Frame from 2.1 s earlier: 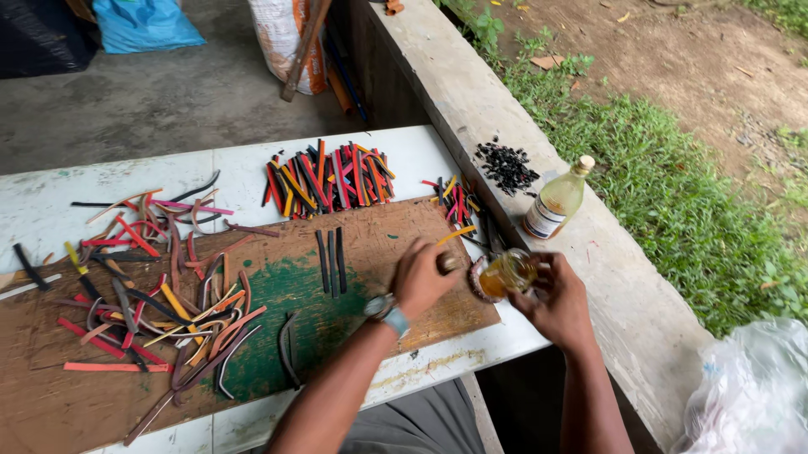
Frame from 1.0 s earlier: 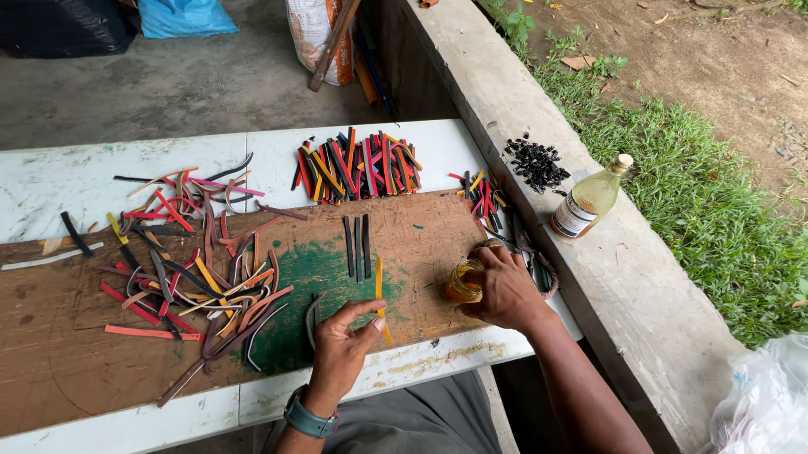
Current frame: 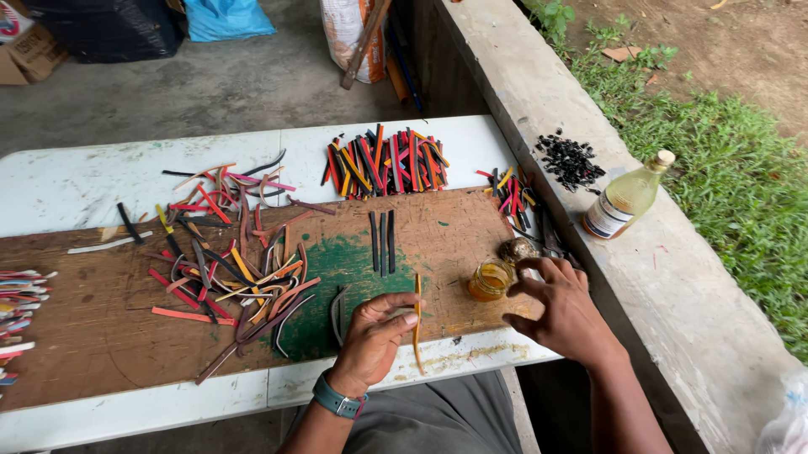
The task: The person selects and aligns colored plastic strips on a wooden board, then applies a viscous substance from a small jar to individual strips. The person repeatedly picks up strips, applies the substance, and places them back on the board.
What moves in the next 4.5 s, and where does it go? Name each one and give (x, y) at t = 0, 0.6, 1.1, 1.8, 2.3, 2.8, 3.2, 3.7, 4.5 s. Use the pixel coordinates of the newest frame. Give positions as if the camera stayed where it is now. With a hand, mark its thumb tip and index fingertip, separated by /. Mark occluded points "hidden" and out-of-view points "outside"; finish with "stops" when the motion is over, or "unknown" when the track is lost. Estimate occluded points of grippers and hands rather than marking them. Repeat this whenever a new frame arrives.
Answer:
yellow plastic strip: (418, 322) (426, 344) (424, 349) (416, 345) (417, 345) (421, 341) (421, 329) (419, 321) (425, 326)
left hand: (412, 319)/(417, 300) (419, 338)/(428, 295) (420, 340)/(431, 294) (415, 334)/(424, 291) (414, 336)/(422, 294) (412, 337)/(412, 311) (410, 344)/(414, 313) (409, 337)/(413, 297) (418, 338)/(427, 295)
right hand: (506, 322)/(508, 289) (476, 363)/(451, 300) (466, 355)/(451, 290) (456, 389)/(434, 334) (468, 367)/(458, 316) (496, 310)/(494, 276) (511, 311)/(506, 270) (508, 323)/(507, 289) (458, 379)/(441, 321)

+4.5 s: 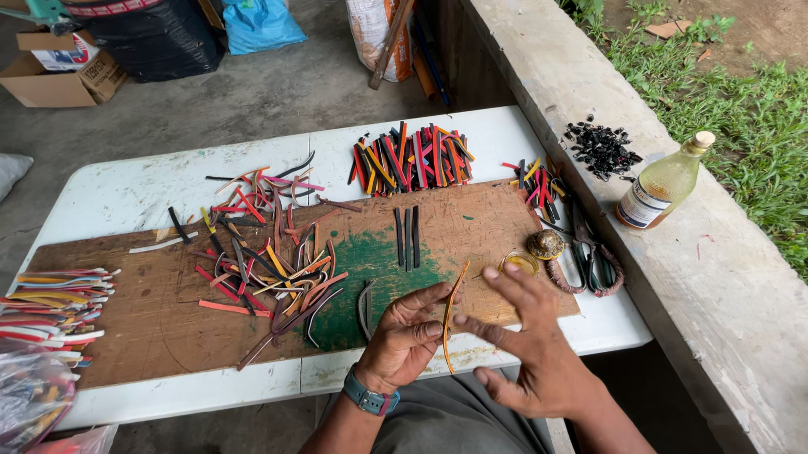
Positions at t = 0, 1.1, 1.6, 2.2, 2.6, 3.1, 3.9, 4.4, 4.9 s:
yellow plastic strip: (447, 317) (442, 283) (445, 285) (438, 285) (444, 287) (450, 292) (446, 295) (445, 302) (448, 321)
left hand: (439, 328)/(448, 287) (444, 318)/(441, 273) (442, 327)/(442, 270) (433, 322)/(433, 283) (438, 326)/(438, 278) (443, 334)/(447, 271) (438, 334)/(446, 273) (436, 341)/(446, 278) (439, 356)/(453, 288)
right hand: (478, 368)/(460, 311) (475, 368)/(457, 306) (472, 374)/(459, 320) (537, 294)/(529, 263) (530, 292)/(528, 269) (493, 379)/(458, 311) (482, 391)/(453, 344) (473, 398)/(445, 348) (479, 343)/(463, 298)

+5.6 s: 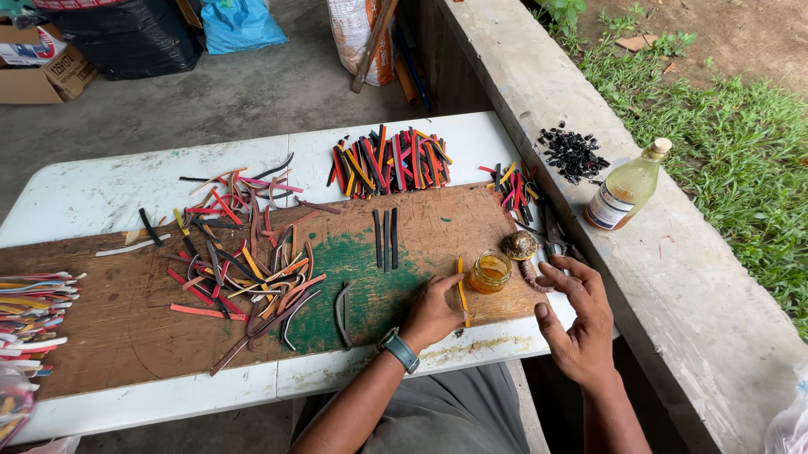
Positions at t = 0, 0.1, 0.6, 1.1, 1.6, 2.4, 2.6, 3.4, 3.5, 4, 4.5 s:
yellow plastic strip: (462, 293) (462, 292) (424, 300) stops
yellow plastic strip: (284, 271) (284, 271) (284, 271) hidden hidden (253, 222) (308, 278) (393, 297) (396, 294) (406, 330) (402, 336)
left hand: (466, 314)/(461, 275) (464, 313)/(460, 276) (436, 337)/(436, 311) (300, 274)/(291, 262) (291, 264)/(287, 264) (254, 229)/(250, 216) (293, 253)/(291, 246) (388, 287)/(382, 255) (390, 287)/(384, 254) (398, 319)/(403, 281) (393, 324)/(402, 282)
right hand: (538, 303)/(545, 270) (536, 304)/(543, 271) (531, 305)/(538, 272) (505, 308)/(510, 269) (492, 298)/(488, 266) (490, 297)/(486, 261) (498, 305)/(493, 271) (412, 330)/(427, 269) (421, 332)/(433, 273) (450, 338)/(428, 277) (430, 347)/(414, 292)

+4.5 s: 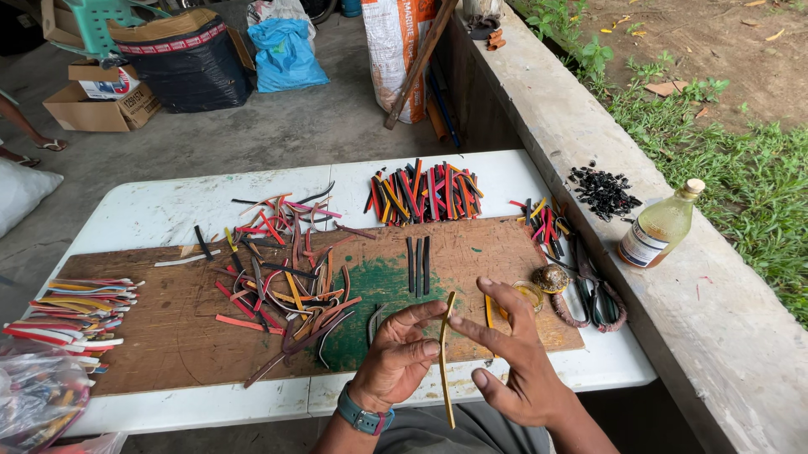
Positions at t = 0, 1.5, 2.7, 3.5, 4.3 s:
yellow plastic strip: (443, 359) (443, 347) (447, 354) (440, 328) (445, 317)
right hand: (472, 373)/(456, 316) (538, 321)/(527, 294) (477, 386)/(456, 330) (526, 332)/(523, 300) (535, 375)/(514, 320)

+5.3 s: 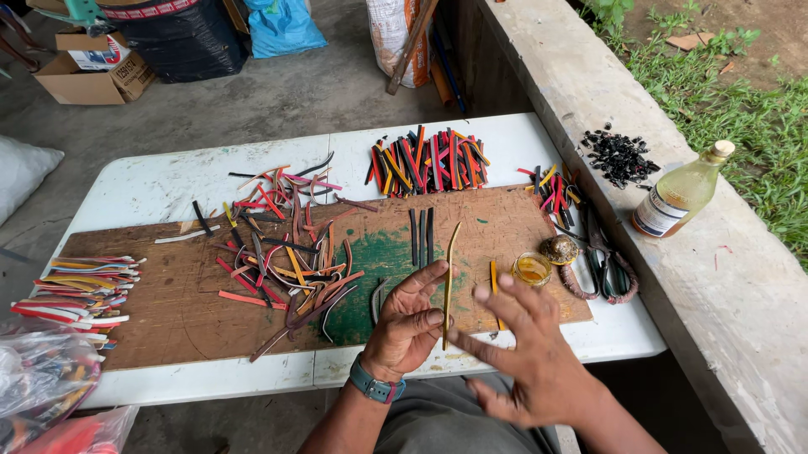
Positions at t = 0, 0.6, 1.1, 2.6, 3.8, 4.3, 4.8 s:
yellow plastic strip: (448, 286) (452, 300) (494, 296) (482, 296) stops
reddish-brown plastic strip: (337, 285) (337, 285) (337, 285) (354, 261) (403, 271) (444, 319) (442, 318)
left hand: (439, 314)/(445, 264) (440, 327)/(447, 271) (490, 314)/(490, 280) (338, 285)/(339, 284) (406, 271)/(407, 252) (440, 310)/(448, 274) (439, 307)/(447, 273)
right hand: (476, 386)/(459, 342) (473, 351)/(461, 302) (579, 289)/(592, 253) (526, 299)/(529, 272) (534, 308)/(535, 277) (483, 332)/(469, 272) (477, 348)/(460, 293)

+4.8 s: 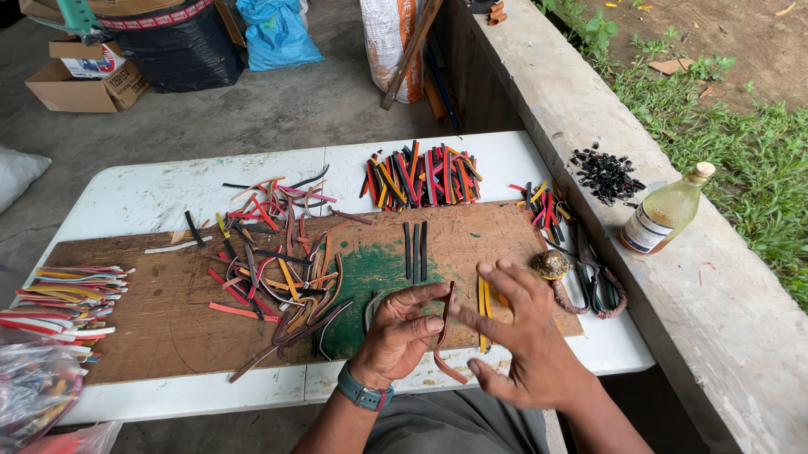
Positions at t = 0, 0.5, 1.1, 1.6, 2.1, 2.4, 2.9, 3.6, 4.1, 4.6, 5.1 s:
reddish-brown plastic strip: (442, 337) (438, 336) (441, 336) (442, 298) stops
left hand: (436, 323)/(443, 289) (434, 319)/(440, 285) (434, 324)/(440, 291) (440, 325)/(435, 273) (442, 334)/(443, 272) (442, 329)/(442, 273) (438, 337)/(439, 274) (446, 333)/(440, 263) (442, 327)/(434, 259) (444, 339)/(443, 266) (441, 338)/(437, 262)
right hand: (474, 366)/(457, 310) (468, 383)/(451, 333) (491, 322)/(488, 262) (453, 347)/(481, 291) (468, 356)/(461, 305) (496, 339)/(498, 307) (536, 307)/(530, 285) (505, 373)/(456, 303) (477, 390)/(452, 320) (473, 378)/(459, 321) (479, 395)/(460, 341)

